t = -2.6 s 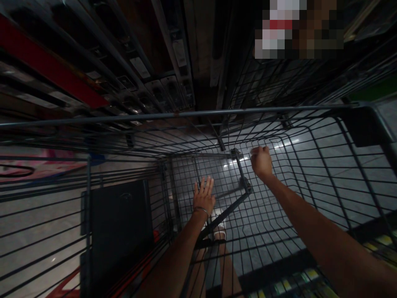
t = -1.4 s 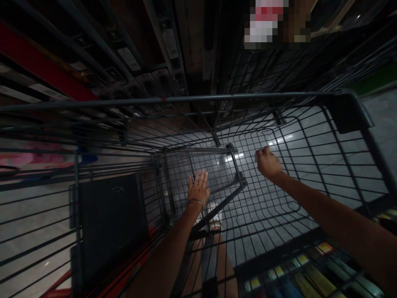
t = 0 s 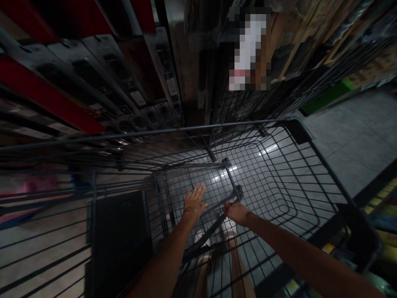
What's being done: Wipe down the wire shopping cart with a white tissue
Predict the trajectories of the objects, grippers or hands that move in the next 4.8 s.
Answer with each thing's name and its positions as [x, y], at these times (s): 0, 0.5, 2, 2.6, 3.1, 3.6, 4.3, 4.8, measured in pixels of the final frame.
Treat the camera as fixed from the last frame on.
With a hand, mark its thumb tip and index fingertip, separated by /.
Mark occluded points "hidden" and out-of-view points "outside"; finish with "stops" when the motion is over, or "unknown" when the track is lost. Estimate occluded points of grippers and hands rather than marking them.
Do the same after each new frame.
crumpled white tissue: [224, 208] [247, 175] [235, 175] [220, 216] [262, 194] [218, 229] [249, 219] [260, 217]
left hand: [205, 203]/[205, 187] [199, 209]/[202, 191] [201, 226]/[200, 197] [198, 225]/[202, 196] [199, 220]/[204, 198] [208, 231]/[210, 207] [201, 222]/[212, 208] [212, 234]/[214, 215]
right hand: [230, 211]/[227, 213] [252, 175]/[250, 173] [235, 176]/[234, 176] [229, 221]/[225, 225] [267, 196]/[263, 199] [224, 234]/[221, 239] [251, 223]/[246, 220] [266, 215]/[262, 219]

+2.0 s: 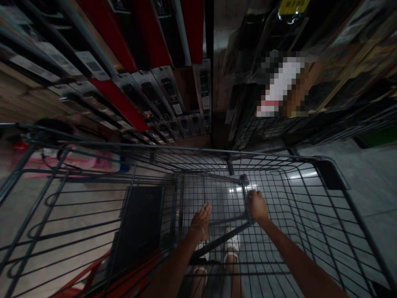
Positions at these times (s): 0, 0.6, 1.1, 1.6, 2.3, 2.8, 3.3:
crumpled white tissue: [249, 197] [225, 234] [276, 227] [220, 246] [256, 250] [268, 253] [248, 258]
left hand: [204, 236]/[210, 207] [201, 234]/[212, 207] [203, 229]/[213, 209] [210, 244]/[217, 221] [206, 232]/[219, 222] [213, 249]/[219, 230] unknown
right hand: [249, 198]/[248, 198] [233, 243]/[228, 245] [283, 233]/[276, 234] [225, 254]/[221, 258] [257, 255]/[251, 250] [276, 254]/[270, 257] [256, 263]/[251, 264]

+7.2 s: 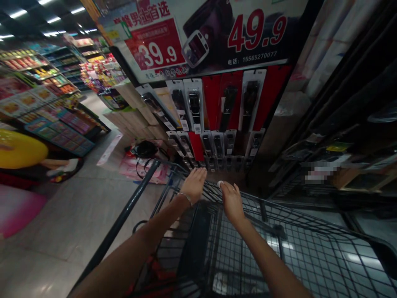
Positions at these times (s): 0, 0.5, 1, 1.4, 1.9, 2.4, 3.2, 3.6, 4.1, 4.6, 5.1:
crumpled white tissue: [220, 184] [218, 185] [215, 186] [256, 199] [206, 183] [265, 200] [253, 193] [300, 211] [274, 203] [309, 212] [309, 210]
left hand: [202, 185]/[207, 173] [178, 174]/[177, 162] [178, 174]/[177, 164] [178, 174]/[177, 164] [177, 173]/[177, 164] [176, 171]/[175, 162] [245, 199]/[251, 190] [241, 195]/[246, 191] [258, 211]/[266, 198] [256, 215]/[265, 196] [258, 221]/[267, 198]
right hand: [226, 192]/[218, 184] [194, 179]/[188, 174] [219, 189]/[216, 184] [259, 201]/[257, 196] [210, 185]/[208, 182] [269, 202]/[265, 198] [257, 198]/[251, 192] [306, 216]/[301, 207] [279, 215]/[273, 198] [313, 217]/[308, 212] [314, 216]/[311, 205]

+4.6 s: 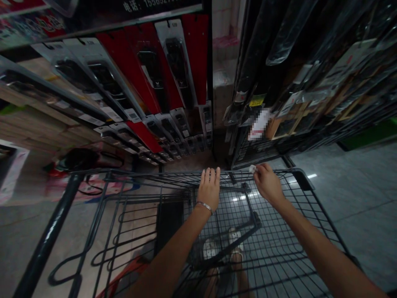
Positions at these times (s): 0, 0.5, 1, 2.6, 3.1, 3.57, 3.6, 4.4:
crumpled white tissue: [252, 169] [252, 167] [196, 172] [236, 181] [242, 175] [241, 181] [241, 182] [249, 175]
left hand: [214, 188]/[218, 169] [217, 193]/[220, 169] [188, 190]/[187, 170] [216, 188]/[219, 169] [219, 188]/[220, 168] [226, 190]/[231, 170] [226, 190]/[231, 170] [229, 190]/[233, 169]
right hand: [255, 171]/[252, 169] [255, 170]/[253, 162] [202, 177]/[196, 173] [236, 175]/[242, 179] [243, 171]/[248, 176] [248, 172]/[245, 173] [249, 172]/[246, 172] [251, 170]/[255, 175]

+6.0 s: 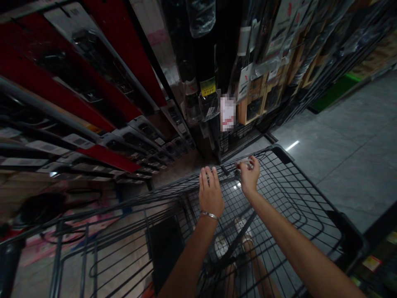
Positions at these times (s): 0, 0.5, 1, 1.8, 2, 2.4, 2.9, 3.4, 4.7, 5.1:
crumpled white tissue: [244, 164] [244, 164] [243, 168] [240, 168] [238, 170] [233, 174] [232, 170] [226, 169] [214, 180] [205, 179]
left hand: [216, 190]/[213, 169] [215, 191]/[213, 169] [216, 191]/[214, 169] [224, 187]/[220, 165] [222, 187]/[220, 165] [223, 187]/[221, 166] [213, 193]/[211, 169] [198, 198]/[195, 175] [200, 198]/[196, 175] [180, 204]/[176, 181]

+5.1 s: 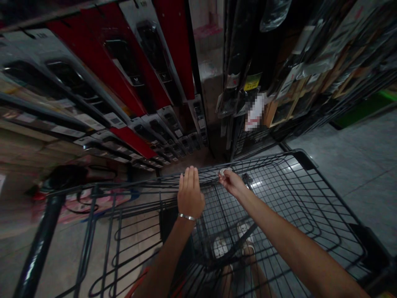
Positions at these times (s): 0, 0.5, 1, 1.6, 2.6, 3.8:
crumpled white tissue: [222, 173] [218, 173] [214, 179] [210, 180] [208, 180] [223, 176]
left hand: [197, 192]/[197, 169] [190, 191]/[188, 169] [190, 191]/[188, 169] [190, 190]/[189, 169] [191, 188]/[188, 169] [199, 193]/[199, 172]
right hand: [220, 174]/[223, 171] [214, 174]/[217, 172] [215, 172]/[213, 173] [211, 173]/[208, 174] [206, 178]/[208, 177] [221, 173]/[221, 173]

